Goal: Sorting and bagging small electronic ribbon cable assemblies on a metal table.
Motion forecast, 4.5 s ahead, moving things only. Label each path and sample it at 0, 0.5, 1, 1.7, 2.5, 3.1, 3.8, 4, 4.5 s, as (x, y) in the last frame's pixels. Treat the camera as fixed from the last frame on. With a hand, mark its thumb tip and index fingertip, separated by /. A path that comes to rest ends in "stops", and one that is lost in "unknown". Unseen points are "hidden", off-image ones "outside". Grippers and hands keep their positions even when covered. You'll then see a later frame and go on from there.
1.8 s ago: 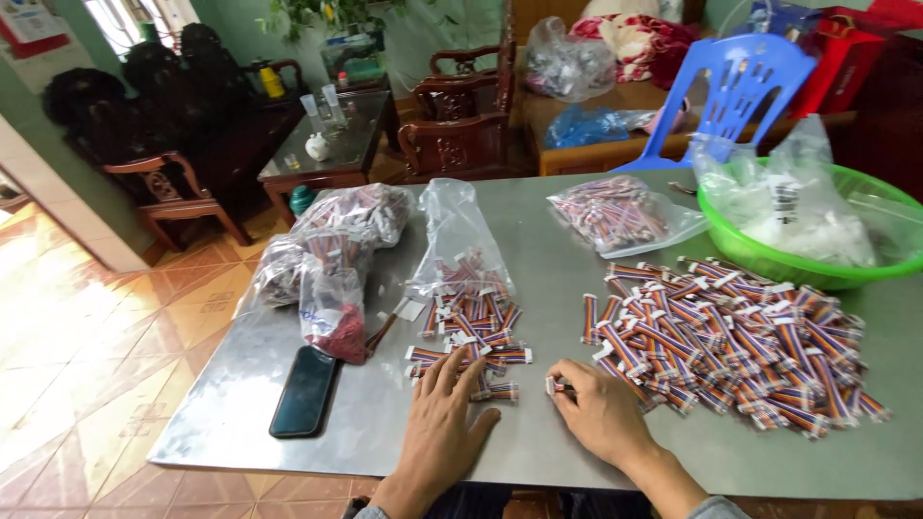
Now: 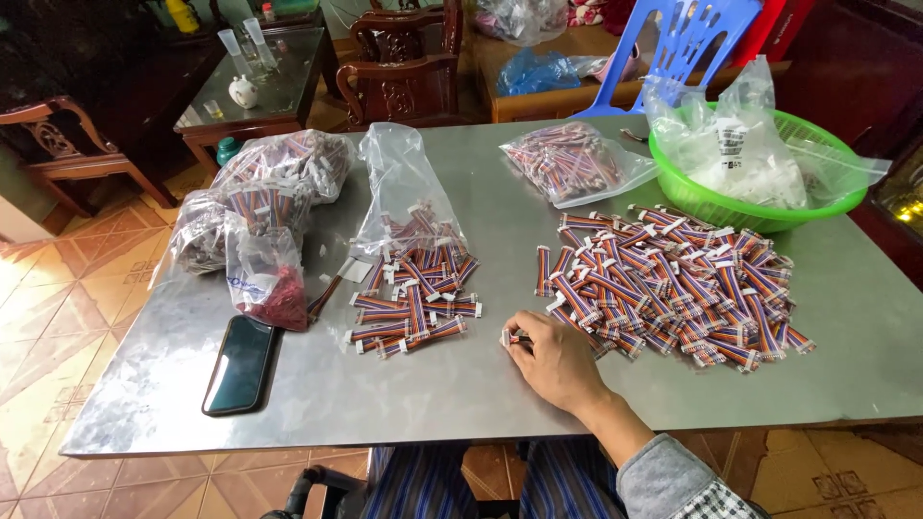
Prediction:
small clear bag of red pieces: (268, 283) (268, 283) (268, 283) (264, 276) (376, 340) (419, 361) stops
small white connector tool with dark wires: (512, 337) (511, 338) (526, 316) (519, 329) (519, 242) hidden hidden hidden hidden
right hand: (512, 346)/(512, 341) (513, 344)/(512, 341) (532, 322)/(527, 292) (531, 335)/(515, 299) (505, 255)/(494, 254) (462, 373)/(463, 374) (448, 379)/(457, 380) (445, 375)/(456, 379) (442, 366)/(470, 367)

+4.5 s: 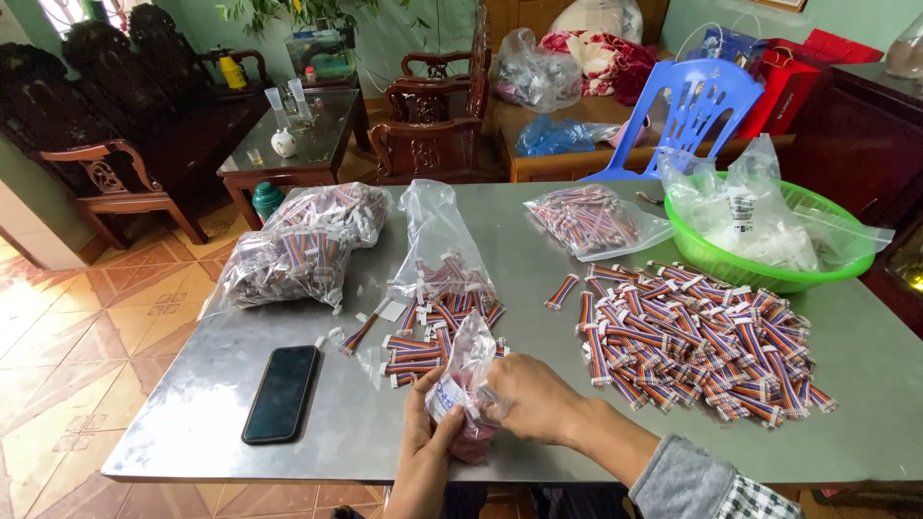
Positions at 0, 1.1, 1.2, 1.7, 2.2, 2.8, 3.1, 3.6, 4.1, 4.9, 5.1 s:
small clear bag of red pieces: (467, 396) (445, 392) (446, 391) (443, 392) (441, 395) (356, 348) (262, 285) (271, 297) (277, 311) stops
small white connector tool with dark wires: hidden (521, 370) (521, 375) (519, 362) (515, 360) (555, 390) (564, 399) (541, 372) (574, 365) (600, 374) (568, 424)
striped ribbon cable with white plugs: hidden hidden hidden hidden hidden hidden hidden hidden hidden (447, 381) (514, 399)
left hand: (456, 409)/(441, 372) (424, 406)/(415, 374) (421, 405)/(413, 374) (420, 403)/(414, 374) (415, 401)/(410, 377) (345, 340)/(360, 323) (225, 301)/(228, 301) (274, 319)/(248, 296) (448, 332)/(427, 329) (442, 377)/(441, 359) (483, 407)/(484, 388)
right hand: (483, 406)/(512, 407) (508, 384)/(504, 371) (511, 389)/(505, 377) (510, 374)/(506, 362) (508, 376)/(513, 374) (543, 399)/(548, 409) (559, 402)/(559, 410) (553, 379)/(536, 367) (592, 369)/(565, 351) (583, 378)/(568, 362) (548, 418)/(535, 400)

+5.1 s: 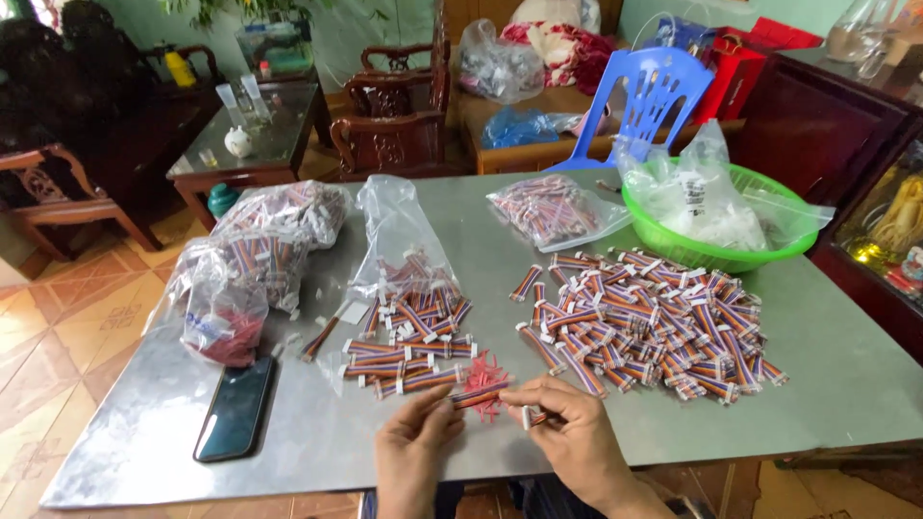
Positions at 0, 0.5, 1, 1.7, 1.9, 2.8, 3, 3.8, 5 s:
small white connector tool with dark wires: (532, 417) (503, 435) (512, 407) (524, 403) (528, 403) (512, 410) (521, 405) (546, 404) (507, 412)
striped ribbon cable with white plugs: (479, 395) (483, 416) (493, 410) (496, 411) (516, 402) hidden hidden hidden hidden
striped ribbon cable with white plugs: hidden hidden hidden hidden hidden hidden (438, 284) (462, 369) (499, 413)
left hand: (449, 405)/(450, 385) (475, 417)/(480, 402) (481, 415)/(483, 403) (495, 417)/(495, 405) (501, 401)/(505, 388) (447, 297)/(450, 293) (432, 284)/(436, 280) (438, 382)/(438, 365) (493, 414)/(495, 404)
right hand: (512, 412)/(498, 395) (497, 431)/(479, 403) (505, 419)/(518, 429) (507, 422)/(519, 434) (531, 418)/(525, 398) (524, 414)/(516, 405) (532, 406)/(523, 396) (534, 400)/(519, 378) (513, 412)/(534, 431)

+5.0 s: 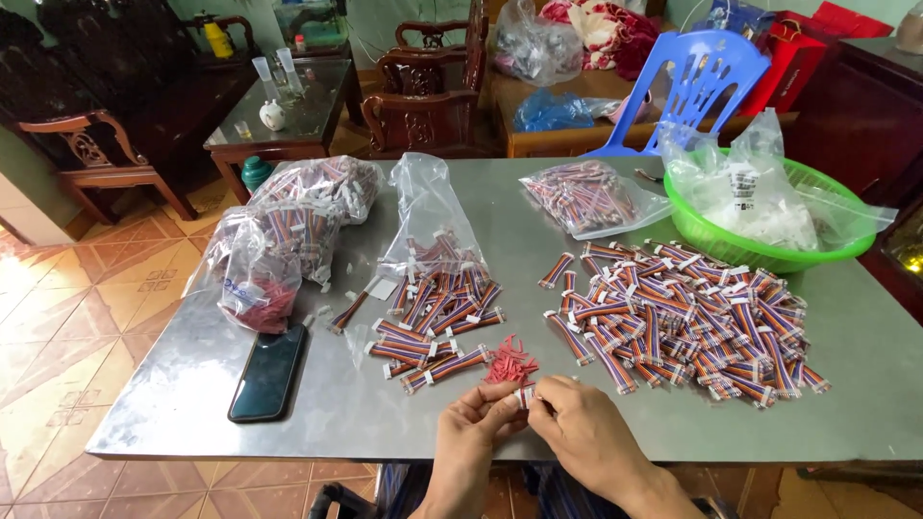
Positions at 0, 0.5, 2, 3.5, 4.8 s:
small white connector tool with dark wires: (532, 398) (521, 395) (560, 390) hidden (521, 360)
striped ribbon cable with white plugs: hidden hidden (511, 360) (518, 392) hidden
left hand: (518, 398)/(520, 388) (506, 394)/(507, 383) (479, 374)/(478, 362) (516, 395)/(517, 385) (378, 348)/(380, 345)
right hand: (538, 398)/(559, 418) (515, 413)/(522, 386) (549, 386)/(533, 370) (527, 397)/(539, 413) (548, 352)/(534, 354)

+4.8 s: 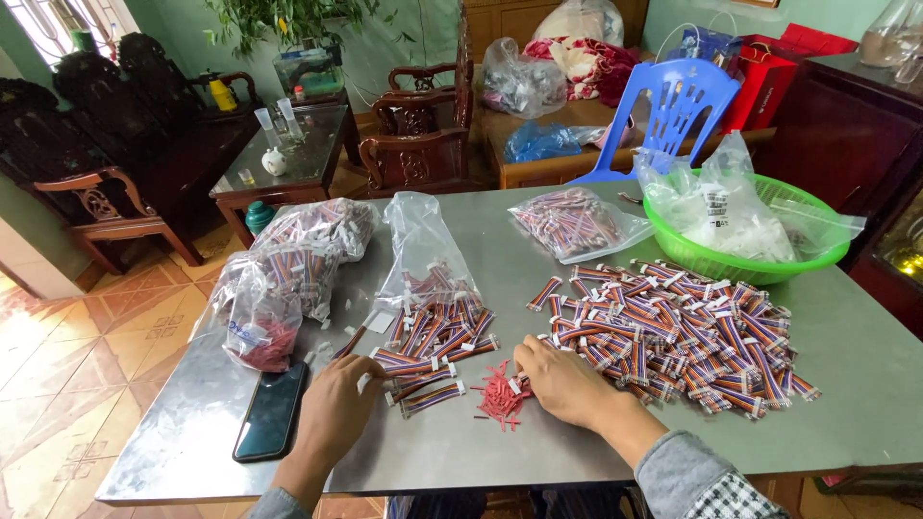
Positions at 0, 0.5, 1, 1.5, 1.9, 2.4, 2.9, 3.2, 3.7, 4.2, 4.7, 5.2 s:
small white connector tool with dark wires: (519, 383) (549, 374) (521, 428) (515, 420) (519, 417) (535, 396) (539, 375) (534, 387) (537, 384) (543, 402) (517, 430) (517, 414)
striped ribbon cable with white plugs: (411, 373) (459, 370) (507, 412) (504, 411) (512, 418) (518, 389) hidden hidden hidden hidden hidden hidden
striped ribbon cable with white plugs: hidden hidden (422, 379) (422, 379) (422, 379) (422, 379) (420, 378) (403, 360) (412, 354) (490, 383) (503, 414) (508, 414)
left hand: (379, 379)/(381, 376) (436, 393)/(436, 377) (495, 413)/(498, 399) (498, 415)/(502, 407) (508, 419)/(509, 410) (475, 409)/(479, 396) (394, 393)/(382, 389) (384, 374)/(382, 366) (394, 367)/(394, 354) (461, 400)/(460, 389) (496, 412)/(502, 400) (500, 417)/(501, 407)
right hand: (546, 374)/(531, 377) (554, 376)/(532, 372) (541, 424)/(511, 395) (507, 443)/(502, 409) (525, 420)/(542, 437) (551, 401)/(541, 396) (553, 379)/(534, 378) (546, 383)/(544, 386) (545, 386)/(539, 387) (539, 398)/(515, 382) (521, 429)/(495, 400) (523, 416)/(539, 432)

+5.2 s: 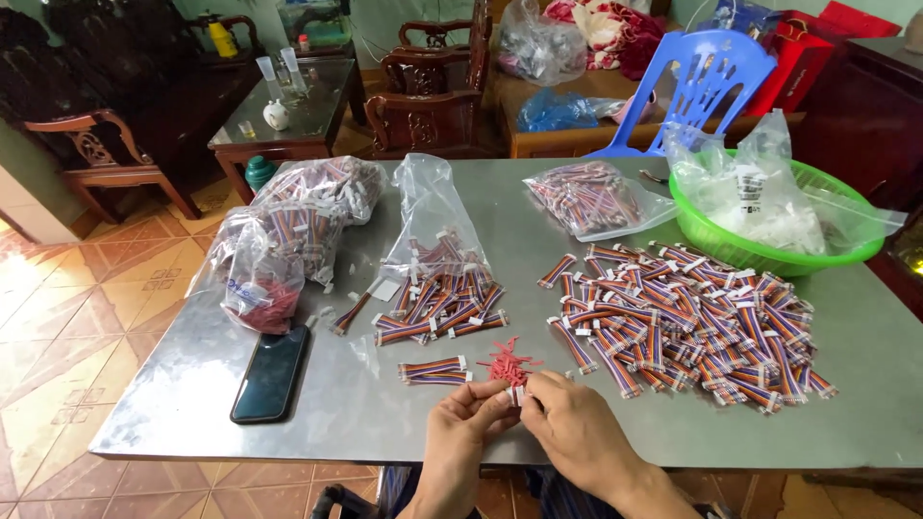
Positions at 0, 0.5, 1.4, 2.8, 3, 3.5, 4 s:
small white connector tool with dark wires: (524, 395) (525, 398) (542, 369) (524, 398) (528, 396) (570, 348) (607, 306)
striped ribbon cable with white plugs: (431, 366) (431, 366) hidden (511, 393) (518, 395) (514, 391) (587, 318)
left hand: (506, 398)/(507, 387) (502, 393)/(503, 387) (423, 335)/(448, 311) (504, 391)/(509, 380) (508, 397)/(509, 386) (510, 396)/(509, 388) (462, 379)/(470, 353)
right hand: (529, 398)/(545, 415) (521, 411)/(521, 395) (563, 363)/(556, 364) (512, 417)/(506, 387) (534, 398)/(552, 418) (519, 399)/(530, 412) (583, 324)/(599, 299)

